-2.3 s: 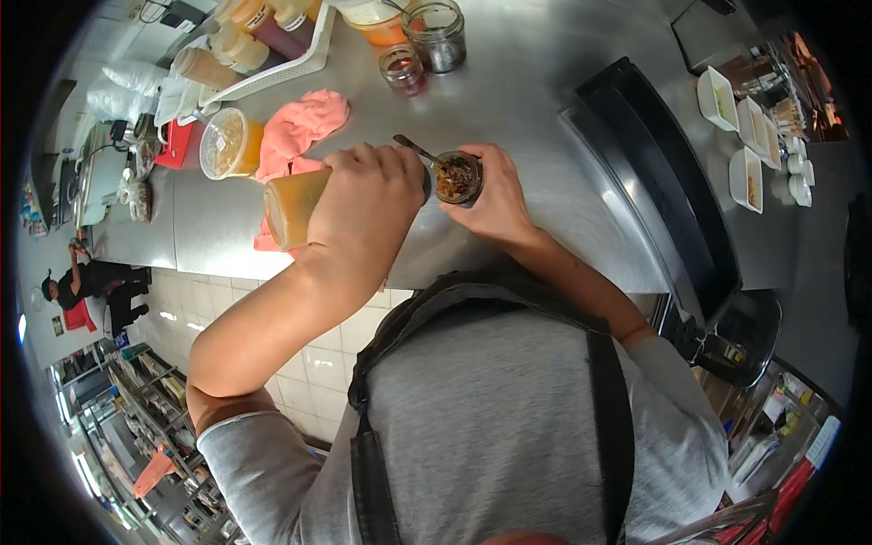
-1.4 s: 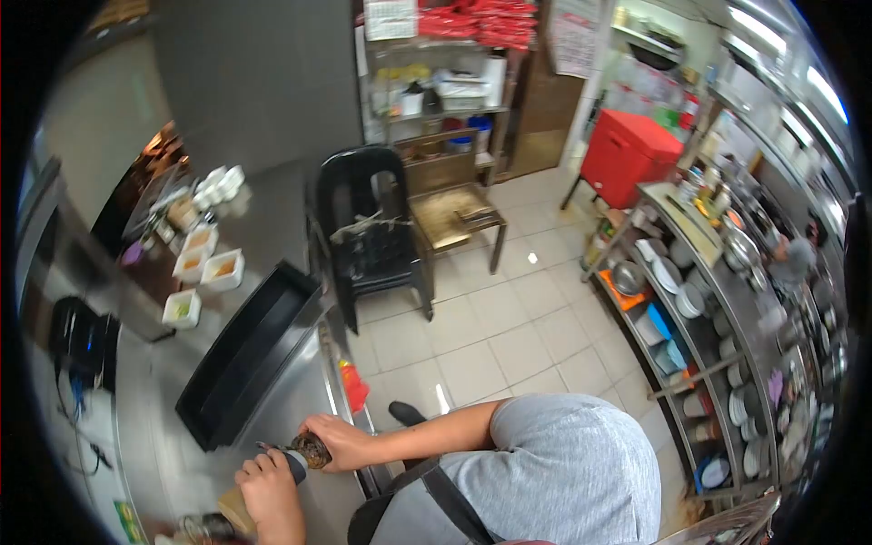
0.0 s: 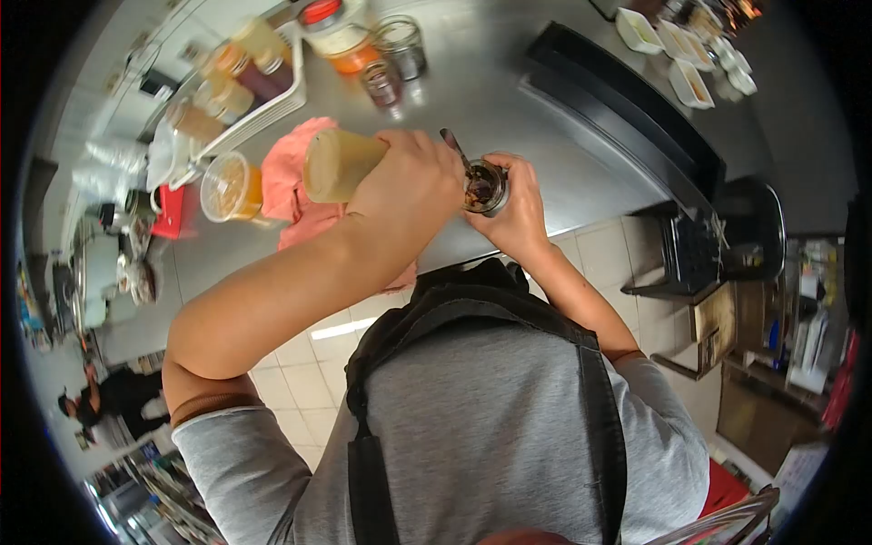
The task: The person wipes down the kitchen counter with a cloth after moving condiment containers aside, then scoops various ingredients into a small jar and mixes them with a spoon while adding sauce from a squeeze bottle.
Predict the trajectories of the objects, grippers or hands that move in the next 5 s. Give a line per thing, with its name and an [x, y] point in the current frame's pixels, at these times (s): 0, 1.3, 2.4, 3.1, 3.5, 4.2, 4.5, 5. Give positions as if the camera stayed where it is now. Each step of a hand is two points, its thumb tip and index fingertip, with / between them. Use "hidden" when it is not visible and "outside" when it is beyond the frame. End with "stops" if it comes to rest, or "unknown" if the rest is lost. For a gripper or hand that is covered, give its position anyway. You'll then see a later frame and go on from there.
small glass jar of brown mixture: [485, 188] [404, 118] stops
squeeze bottle of dark sauce: [368, 169] [319, 161] hidden [265, 80] stops
squeeze bottle of reddish-brown sauce: hidden [261, 52] hidden [245, 69] [335, 119] [334, 118] [329, 135] [278, 56]
left hand: [412, 178]/[429, 150] [337, 154]/[326, 124] [282, 51]/[263, 48] [269, 62]/[247, 54] [353, 117]/[365, 94] [352, 111]/[361, 98] [342, 150]/[335, 118] [291, 55]/[261, 29]
right hand: [467, 201]/[491, 158] [393, 141]/[404, 99] [385, 214]/[390, 205] stops

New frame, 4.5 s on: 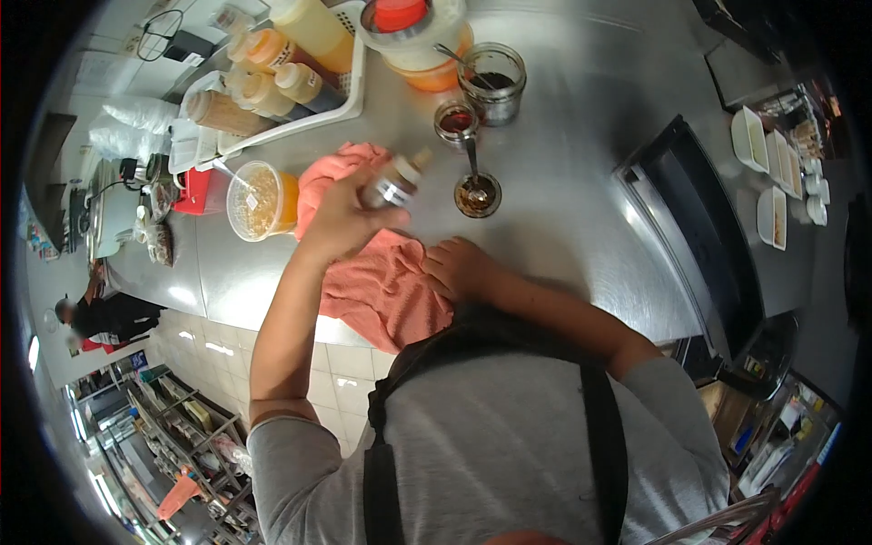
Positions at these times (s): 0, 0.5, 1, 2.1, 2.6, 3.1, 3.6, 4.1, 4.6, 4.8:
small glass jar of brown mixture: [477, 195] [477, 195] [477, 195] [490, 220] [496, 239] [506, 240] [509, 242] [512, 248] stops
metal spoon: [473, 163] [473, 163] [473, 163] [494, 229] [500, 249] [509, 249] [510, 247] [518, 257] [513, 259] [520, 263]
squeeze bottle of reddish-brown sauce: [384, 191] [332, 60] [335, 67] stops
left hand: [397, 222]/[395, 173] [350, 59]/[311, 23] [415, 294]/[392, 260] [492, 239]/[493, 228] [506, 267]/[509, 257] [508, 261]/[509, 251] [514, 266]/[519, 258] [519, 285]/[526, 273] [516, 272]/[517, 263] [515, 270]/[515, 264]
right hand: [426, 282]/[434, 270] [426, 280]/[434, 269] [429, 266]/[430, 257] [483, 239]/[492, 188] [488, 259]/[503, 208] [494, 263]/[510, 206] [503, 265]/[517, 208] stops

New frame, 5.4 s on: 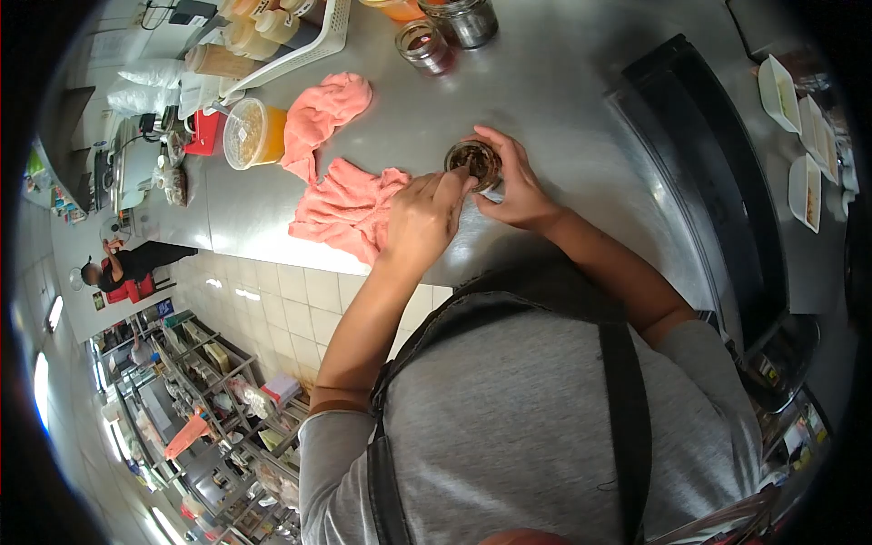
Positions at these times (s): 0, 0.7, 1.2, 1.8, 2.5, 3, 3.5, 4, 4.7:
metal spoon: [469, 168] [466, 176] [465, 188] [466, 182] [467, 175] [470, 178] [472, 181] [474, 184] hidden
left hand: [468, 187]/[457, 184] [460, 201]/[466, 190] [455, 198]/[454, 190] [472, 191]/[470, 186] [464, 176]/[466, 173] [473, 203]/[483, 193] [469, 172]/[459, 175] [464, 190]/[463, 185] [461, 198]/[464, 190]
right hand: [471, 195]/[476, 128] [463, 199]/[470, 141] stops

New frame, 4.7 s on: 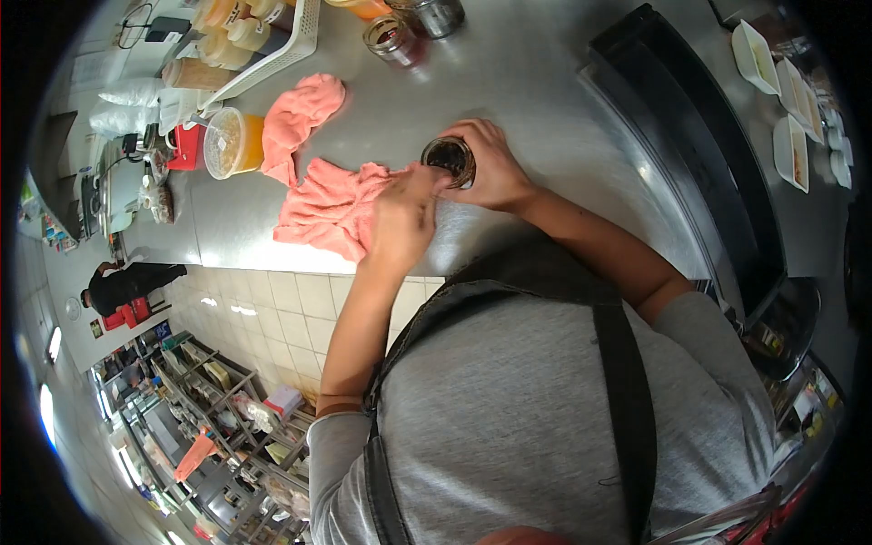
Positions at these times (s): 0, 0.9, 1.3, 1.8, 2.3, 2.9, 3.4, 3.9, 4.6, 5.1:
metal spoon: hidden hidden [443, 171] [431, 166] [418, 161] [420, 151] [429, 154] [428, 150] [426, 144] [444, 158]
left hand: [437, 182]/[439, 173] [441, 171]/[442, 165] [440, 178]/[440, 175] [452, 172]/[450, 170] [388, 145]/[403, 153] [392, 133]/[407, 142] [413, 126]/[424, 141] [396, 110]/[411, 126] [410, 107]/[418, 128] [436, 135]/[442, 146]

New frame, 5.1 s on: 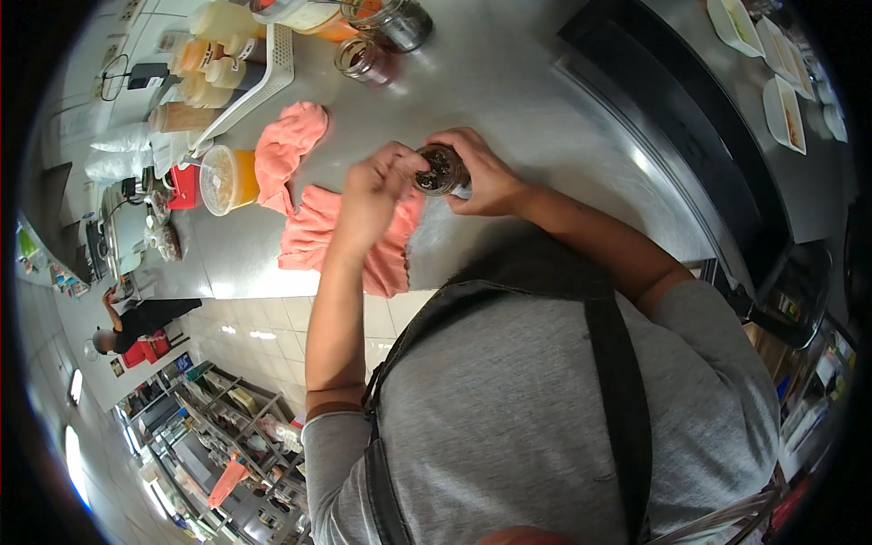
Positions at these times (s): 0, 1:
left hand: [414, 153]/[422, 162] [426, 201]/[430, 180]

